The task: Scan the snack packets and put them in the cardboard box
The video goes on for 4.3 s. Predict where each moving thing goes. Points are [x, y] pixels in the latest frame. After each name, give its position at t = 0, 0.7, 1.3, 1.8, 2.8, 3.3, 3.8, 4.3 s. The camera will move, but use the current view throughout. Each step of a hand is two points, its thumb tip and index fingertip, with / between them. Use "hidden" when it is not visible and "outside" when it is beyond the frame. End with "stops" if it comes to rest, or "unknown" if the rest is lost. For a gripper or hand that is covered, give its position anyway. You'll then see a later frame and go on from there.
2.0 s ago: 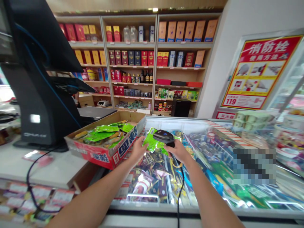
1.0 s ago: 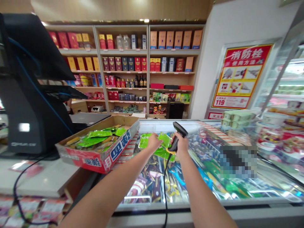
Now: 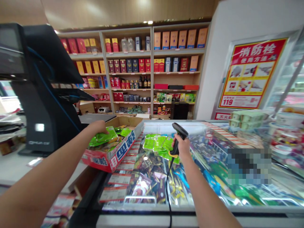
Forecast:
black handheld barcode scanner: [179, 136] [174, 136] [162, 142] [174, 136] [183, 135] [181, 134] [179, 135] [177, 135]
green snack packet: [107, 134] [149, 142] [146, 142] [147, 143] [161, 141] [161, 141] [161, 141] hidden
green snack packet: hidden hidden hidden hidden hidden hidden [132, 116] [148, 137]
left hand: [110, 129]/[105, 126] [149, 142]/[145, 142] [143, 142]/[144, 143] [144, 143]/[142, 146] [143, 127]/[140, 128] unknown
right hand: [174, 134]/[176, 137] [169, 136]/[170, 140] [160, 150]/[163, 151] [169, 136]/[171, 140] [178, 134]/[179, 137] [177, 134]/[178, 137] [175, 134]/[176, 137] [172, 134]/[173, 139]

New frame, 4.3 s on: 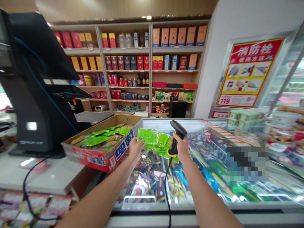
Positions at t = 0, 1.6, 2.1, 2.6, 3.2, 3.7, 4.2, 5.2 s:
black handheld barcode scanner: [177, 134] [169, 137] [169, 137] [169, 137] [171, 136] [164, 141] [164, 141] [175, 133]
green snack packet: [124, 131] [124, 131] hidden hidden [147, 138] [145, 141] [145, 141] [152, 138]
right hand: [172, 133]/[173, 137] [164, 138]/[165, 143] [163, 138]/[166, 143] [164, 138]/[166, 142] [165, 137]/[167, 142] [160, 145]/[164, 150] [161, 146]/[164, 151] [170, 133]/[171, 137]

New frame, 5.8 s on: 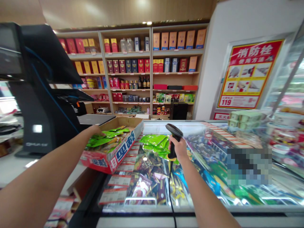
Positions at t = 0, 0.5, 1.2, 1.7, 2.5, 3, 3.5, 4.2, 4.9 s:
black handheld barcode scanner: [174, 136] [174, 136] [166, 141] [164, 142] [172, 136] [172, 136] [172, 136] [171, 136] [165, 141]
green snack packet: hidden [121, 119] [144, 140] [144, 141] [157, 136] [160, 140] [160, 140] hidden hidden
green snack packet: hidden hidden hidden hidden hidden hidden hidden [149, 134] [145, 139]
right hand: [169, 136]/[171, 140] [169, 136]/[170, 141] [161, 146]/[164, 149] [161, 147]/[164, 151] [167, 137]/[169, 142] [168, 137]/[169, 141] [167, 137]/[169, 141] [167, 138]/[168, 141] [161, 146]/[165, 151]

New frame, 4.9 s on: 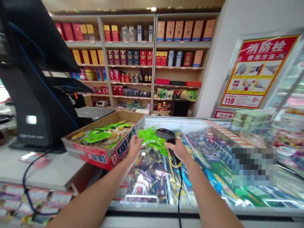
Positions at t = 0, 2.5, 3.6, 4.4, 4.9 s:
green snack packet: hidden [119, 126] [146, 138] [145, 135] [149, 137]
left hand: [145, 138]/[139, 138] [121, 127]/[118, 124] [144, 138]/[139, 137] [144, 137]/[141, 135] [136, 126]/[135, 123]

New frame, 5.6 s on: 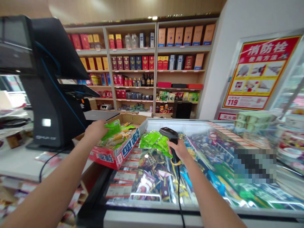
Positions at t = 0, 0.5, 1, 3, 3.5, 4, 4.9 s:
black handheld barcode scanner: [171, 138] [173, 138] [168, 141] [177, 135] [177, 135] [177, 134] [181, 139]
green snack packet: [112, 129] [151, 140] [149, 143] hidden hidden hidden hidden
green snack packet: hidden hidden hidden hidden hidden [119, 133] [150, 132]
left hand: [108, 129]/[106, 127] [149, 141]/[146, 140] [146, 143]/[145, 143] unknown
right hand: [166, 142]/[168, 144] [168, 142]/[170, 144] [165, 149]/[168, 149] [171, 137]/[173, 142] [170, 137]/[172, 142] [171, 136]/[173, 140] [177, 142]/[175, 142]

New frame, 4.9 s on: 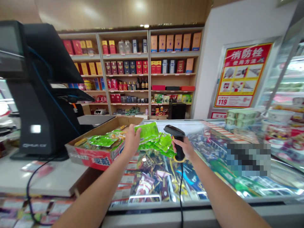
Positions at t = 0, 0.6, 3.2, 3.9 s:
black handheld barcode scanner: [177, 137] [166, 145] [173, 138] [171, 140]
green snack packet: [102, 141] [102, 141] hidden [148, 137]
left hand: [138, 128]/[137, 128] [143, 134]/[142, 134] unknown
right hand: [173, 140]/[172, 141] [164, 154]/[167, 154] [168, 142]/[169, 144] [167, 146]/[169, 149]

